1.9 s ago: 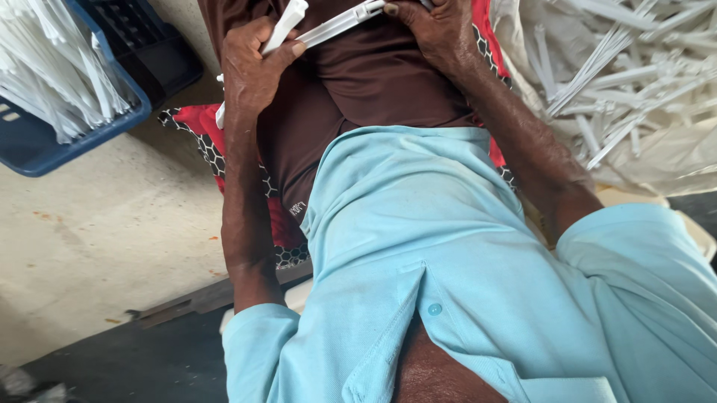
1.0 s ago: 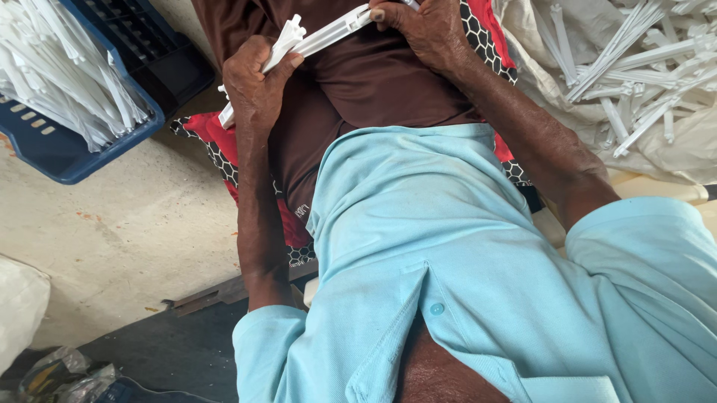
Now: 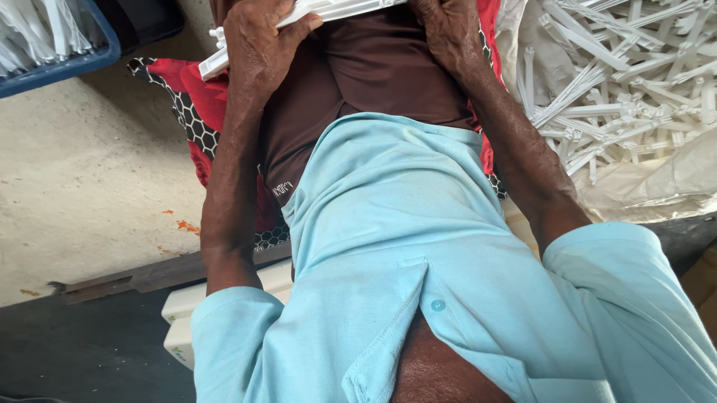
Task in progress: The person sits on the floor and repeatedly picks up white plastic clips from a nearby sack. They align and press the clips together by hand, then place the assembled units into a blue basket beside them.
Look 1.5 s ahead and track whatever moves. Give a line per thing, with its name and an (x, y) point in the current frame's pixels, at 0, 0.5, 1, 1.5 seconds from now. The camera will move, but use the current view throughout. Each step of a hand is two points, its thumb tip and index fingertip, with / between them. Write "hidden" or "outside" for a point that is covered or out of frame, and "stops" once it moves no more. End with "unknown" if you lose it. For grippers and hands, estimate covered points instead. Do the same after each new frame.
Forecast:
left hand: (320, 20)/(285, 26) (319, 27)/(285, 11) (324, 27)/(292, 22) (322, 27)/(284, 17)

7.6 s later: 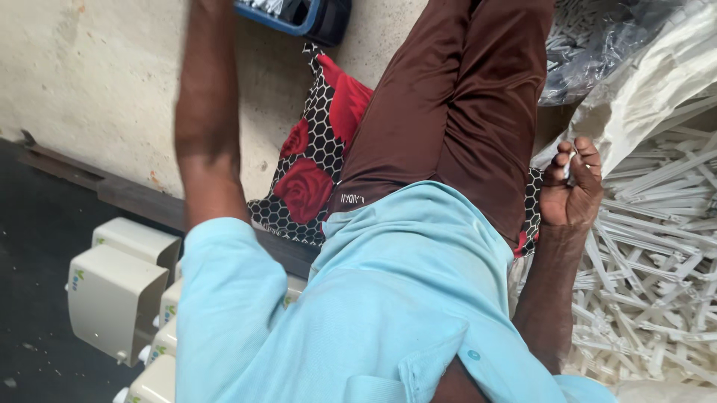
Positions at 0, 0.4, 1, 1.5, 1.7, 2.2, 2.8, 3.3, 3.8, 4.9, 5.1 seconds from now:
long white plastic clip: hidden hidden (473, 96) (447, 71) (453, 88) (468, 127) (465, 123) stops
bunch of small white plastic pins: (570, 160) (550, 174) (540, 167) (541, 155) (541, 150) (522, 143) (540, 166) (550, 164) (539, 163) (532, 164) (531, 164)
right hand: (579, 156)/(581, 144) (563, 167)/(564, 152) (551, 157)/(556, 149) (534, 151)/(528, 130) (525, 144)/(522, 123) (505, 141)/(506, 121) (549, 147)/(550, 146) (526, 142)/(535, 142) (512, 142)/(518, 140) (524, 142)/(513, 162) (518, 152)/(512, 160)

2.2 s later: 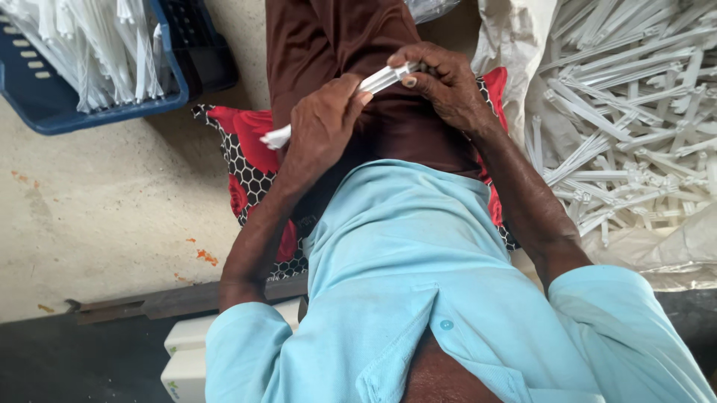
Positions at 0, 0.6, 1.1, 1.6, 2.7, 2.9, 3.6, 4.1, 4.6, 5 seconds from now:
bunch of small white plastic pins: (423, 68) (459, 75) (469, 67) (460, 72) (456, 76) (455, 77) (452, 76) hidden hidden hidden
left hand: (371, 91)/(361, 78) (361, 82)/(349, 87) (362, 81)/(342, 90) (364, 86)/(344, 90) (370, 90)/(346, 91) (370, 89)/(347, 91) (371, 88)/(347, 91) (372, 90)/(350, 89) (373, 90)/(355, 86) (375, 91)/(351, 90)
right hand: (405, 78)/(398, 58) (456, 54)/(457, 52) (434, 61)/(443, 56) (423, 68)/(428, 64) (439, 59)/(443, 82) (435, 74)/(437, 84) (432, 67)/(440, 86) (436, 63)/(444, 86) (435, 67)/(444, 85) (432, 66)/(437, 81)

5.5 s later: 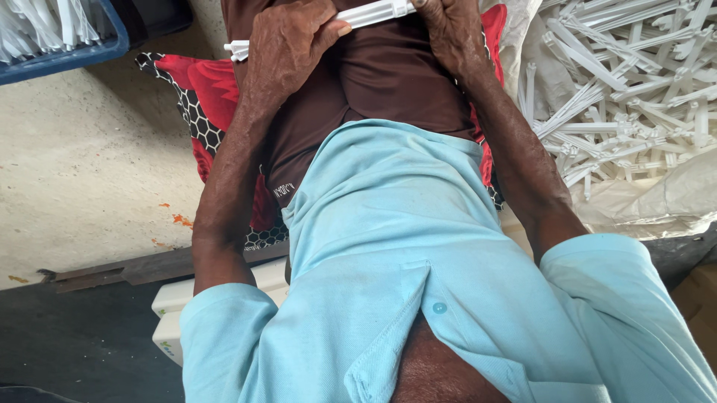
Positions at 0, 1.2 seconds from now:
right hand: outside/(426, 13) (437, 8)/(438, 9)

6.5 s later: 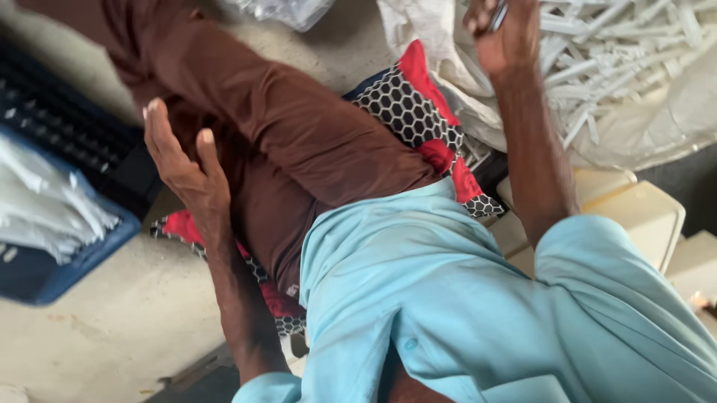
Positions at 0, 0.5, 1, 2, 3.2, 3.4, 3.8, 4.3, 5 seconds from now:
long white plastic clip: hidden hidden hidden (302, 68) (256, 210) (204, 191) (188, 176) (229, 180) (243, 142)
long white plastic clip: hidden hidden hidden outside (273, 116) (304, 72) (228, 155) (248, 180) (278, 147)
bunch of small white plastic pins: hidden hidden hidden hidden hidden hidden hidden (344, 130) (374, 90)
left hand: (205, 132)/(159, 109) (204, 106)/(153, 82) (207, 95)/(158, 72) (306, 142)/(307, 120) (270, 218)/(248, 224) (240, 213)/(235, 208) (255, 198)/(223, 174) (248, 198)/(238, 186) (262, 155)/(256, 154)

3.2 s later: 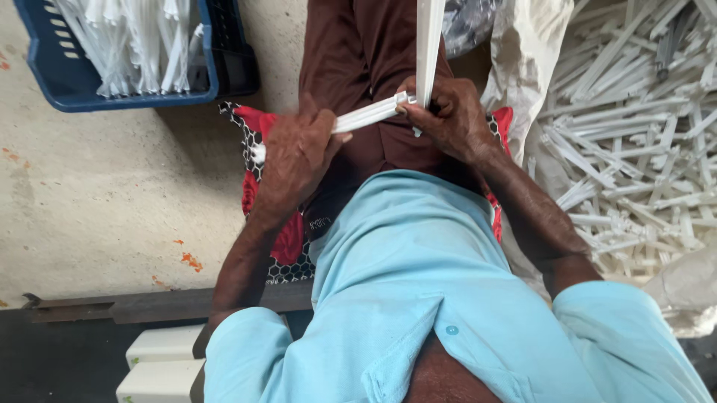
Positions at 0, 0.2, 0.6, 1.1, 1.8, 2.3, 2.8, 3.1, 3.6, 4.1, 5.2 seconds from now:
long white plastic clip: (347, 121) (318, 81) (349, 38) (343, 86) (360, 78) (354, 79) (354, 83) (354, 84) (352, 82) (354, 88) (355, 94)
long white plastic clip: (427, 50) (471, 34) (371, 57) (356, 97) (381, 101) stops
bunch of small white plastic pins: hidden hidden hidden (457, 104) (490, 96) (482, 102) (481, 103) (479, 101) (471, 104) hidden hidden
left hand: (348, 139)/(329, 130) (331, 116)/(322, 116) (379, 91)/(366, 60) (344, 110)/(344, 97) (366, 97)/(360, 95) (366, 94)/(357, 93) (366, 95)/(358, 93) (365, 95)/(358, 93) (369, 99)/(348, 98) (370, 99)/(346, 102) (375, 102)/(352, 100)
right hand: (403, 106)/(402, 95) (408, 83)/(414, 81) (350, 148)/(351, 144) (452, 99)/(457, 77) (464, 81)/(464, 90) (447, 90)/(453, 99) (448, 93)/(453, 98) (449, 92)/(454, 96) (441, 97)/(446, 95) (446, 87)/(450, 110) (450, 96)/(450, 108)

